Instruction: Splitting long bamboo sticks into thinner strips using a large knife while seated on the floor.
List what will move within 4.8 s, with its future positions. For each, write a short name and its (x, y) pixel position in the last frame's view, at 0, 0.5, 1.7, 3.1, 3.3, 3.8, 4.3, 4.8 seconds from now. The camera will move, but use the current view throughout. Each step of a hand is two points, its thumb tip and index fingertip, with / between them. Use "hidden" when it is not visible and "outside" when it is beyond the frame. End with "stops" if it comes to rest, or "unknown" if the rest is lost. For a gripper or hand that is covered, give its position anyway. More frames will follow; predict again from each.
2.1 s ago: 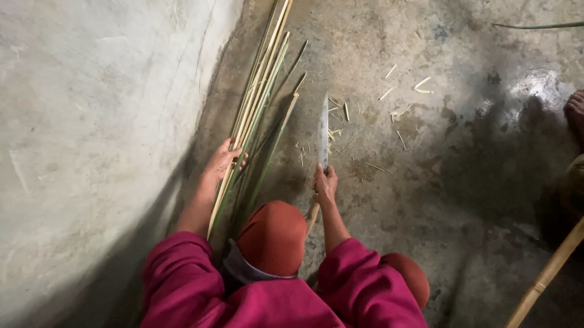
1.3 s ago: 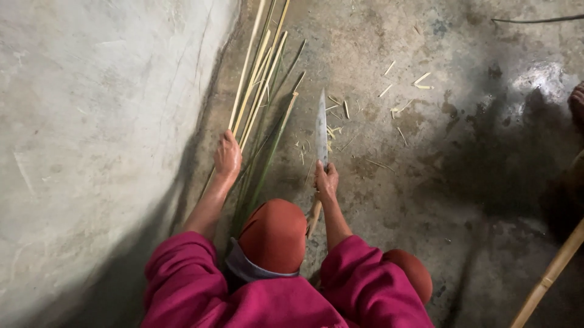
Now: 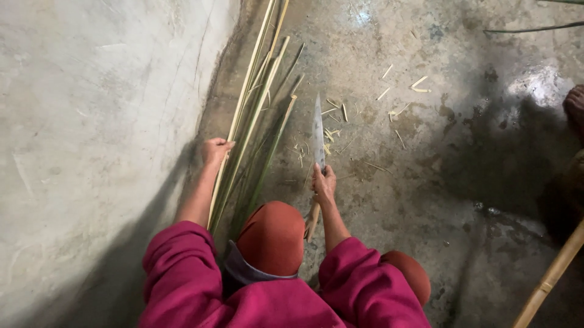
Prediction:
large knife with wooden handle: (319, 160) (319, 161) (317, 159) (333, 125) (333, 112) (334, 94) stops
long green bamboo stick: (246, 137) (246, 137) (252, 147) (264, 175) (265, 184) (272, 190) stops
bunch of pale split bamboo strips: (241, 108) (242, 120) stops
left hand: (232, 145)/(227, 143) (251, 146)/(236, 137) (255, 147)/(253, 144) (261, 182)/(262, 178) (266, 194)/(265, 188) (271, 198)/(275, 193) stops
right hand: (318, 165)/(317, 170) (317, 164)/(315, 171) (315, 161)/(314, 170) (328, 122)/(328, 131) (318, 111)/(329, 121) (310, 97)/(330, 105) (308, 101)/(329, 105) (307, 101)/(327, 106)

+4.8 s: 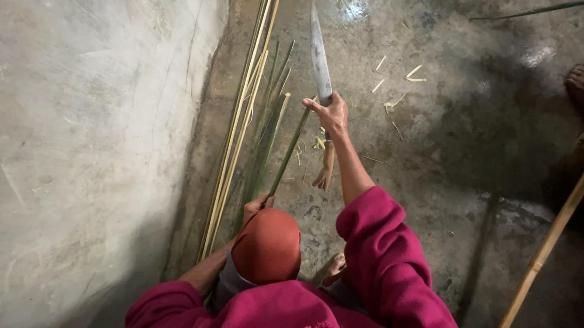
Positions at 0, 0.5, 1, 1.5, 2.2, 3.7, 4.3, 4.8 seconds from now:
large knife with wooden handle: (325, 91) (323, 92) (322, 92) (323, 92) (321, 93) (320, 94) (321, 96) (315, 98)
right hand: (301, 99)/(322, 103) (304, 99)/(320, 103) (306, 100)/(319, 103) (308, 102)/(320, 105) (307, 103)/(319, 106) (310, 108)/(322, 109) (313, 108)/(322, 108) (315, 103)/(317, 116)

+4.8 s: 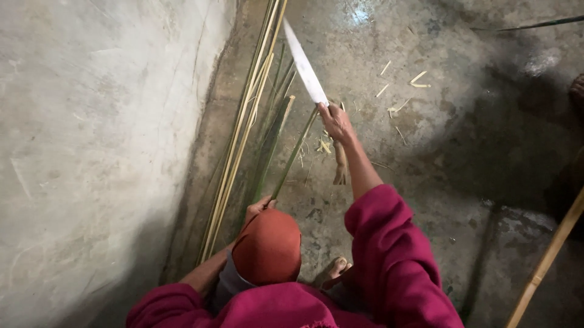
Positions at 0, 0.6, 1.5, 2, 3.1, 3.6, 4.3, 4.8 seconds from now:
large knife with wooden handle: (319, 98) (320, 99) (315, 96) (317, 83) (323, 100) (323, 93) (321, 102) (320, 100)
long green bamboo stick: (276, 193) (276, 190) (284, 170) (293, 143) (306, 142) (317, 117) (322, 117) (318, 122)
left hand: (275, 202)/(278, 200) (274, 197)/(279, 197) (284, 176)/(285, 173) (292, 144)/(296, 145) (303, 151)/(299, 150) (321, 93)/(326, 96) (334, 73)/(336, 85) (310, 109)/(306, 123)
right hand: (319, 103)/(321, 117) (317, 104)/(319, 114) (319, 96)/(317, 109) (321, 90)/(318, 105) (330, 98)/(325, 109) (335, 93)/(326, 111) (329, 114)/(322, 124) (325, 108)/(325, 120)

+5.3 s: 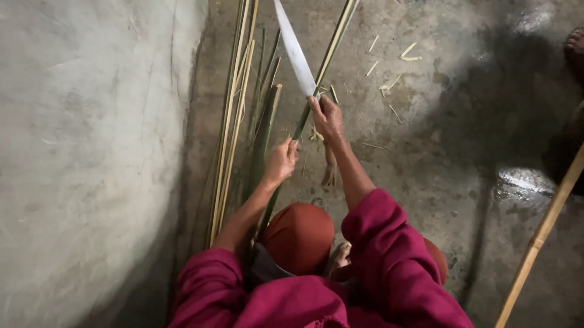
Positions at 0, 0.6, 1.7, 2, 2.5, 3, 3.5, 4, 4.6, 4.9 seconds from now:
large knife with wooden handle: (309, 89) (310, 93) (305, 109) (302, 109) (319, 86) (314, 96) (311, 97) (326, 86) (318, 98) (325, 89)
long green bamboo stick: (301, 125) (307, 122) (309, 116) (309, 113) (313, 110) (312, 115) (311, 114) (318, 111) (316, 116) (319, 112)
left hand: (294, 142)/(297, 152) (307, 126)/(305, 134) (322, 68)/(322, 82) (317, 65)/(328, 79) (326, 68)/(327, 77) (325, 65)/(327, 76) (322, 57)/(339, 68) (333, 67)/(336, 72) (336, 53)/(341, 63) (332, 79)/(341, 88)
right hand: (310, 99)/(315, 109) (316, 102)/(315, 115) (310, 120)/(312, 130) (309, 121)/(305, 131) (317, 102)/(317, 97) (313, 109)/(313, 115) (314, 111)/(312, 118) (327, 98)/(323, 102) (319, 114)/(316, 117) (327, 98)/(325, 106)

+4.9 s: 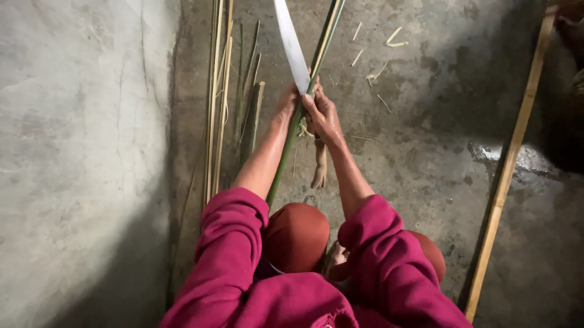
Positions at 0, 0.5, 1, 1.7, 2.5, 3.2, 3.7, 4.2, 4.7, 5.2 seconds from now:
large knife with wooden handle: (303, 86) (299, 94) (280, 109) (293, 101) (295, 96) (285, 113) (308, 83) (319, 59) (311, 69) (318, 81)
long green bamboo stick: (299, 109) (297, 116) (290, 115) (296, 118) (293, 121) (293, 121) (297, 122) (305, 101) (304, 97) (308, 108)
left hand: (312, 73)/(321, 81) (309, 60)/(314, 71) (295, 50)/(308, 61) (306, 62)/(309, 76) (301, 79)/(306, 89) (305, 63)/(311, 78) (289, 146)/(295, 148) (303, 109)/(302, 100) (307, 98)/(305, 95) (313, 110)/(311, 106)
right hand: (306, 96)/(305, 103) (296, 109)/(299, 115) (285, 125)/(286, 133) (295, 117)/(297, 123) (296, 111)/(295, 113) (290, 125)/(291, 134) (311, 94)/(308, 103) (324, 67)/(318, 80) (312, 77)/(311, 89) (322, 88)/(317, 100)

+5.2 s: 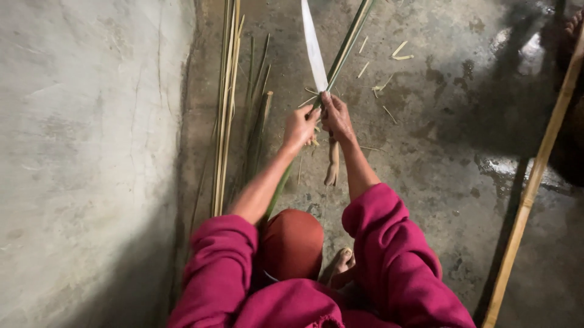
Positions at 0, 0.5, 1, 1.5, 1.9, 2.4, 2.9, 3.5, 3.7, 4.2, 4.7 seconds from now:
large knife with wooden handle: (322, 86) (314, 85) (308, 90) (318, 85) (313, 92) (316, 83) (309, 93) (307, 90) (311, 85) (310, 93) (315, 93)
long green bamboo stick: (313, 111) (303, 122) (301, 121) (303, 127) (301, 129) (301, 127) (298, 127) (298, 123) (298, 120) (298, 122) (299, 130)
left hand: (317, 113)/(316, 110) (299, 134)/(302, 125) (302, 119)/(307, 113) (298, 139)/(303, 144) (302, 128)/(307, 133) (302, 131)/(306, 138) (297, 131)/(299, 140) (305, 113)/(305, 120) (301, 115)/(304, 124) (303, 112)/(306, 123) (297, 138)/(299, 148)
right hand: (326, 91)/(321, 104) (319, 91)/(315, 102) (315, 98)/(311, 109) (321, 91)/(316, 103) (315, 101)/(314, 110) (319, 89)/(316, 99) (310, 99)/(310, 108) (311, 97)/(309, 106) (311, 90)/(311, 101) (308, 99)/(310, 109) (313, 97)/(314, 109)

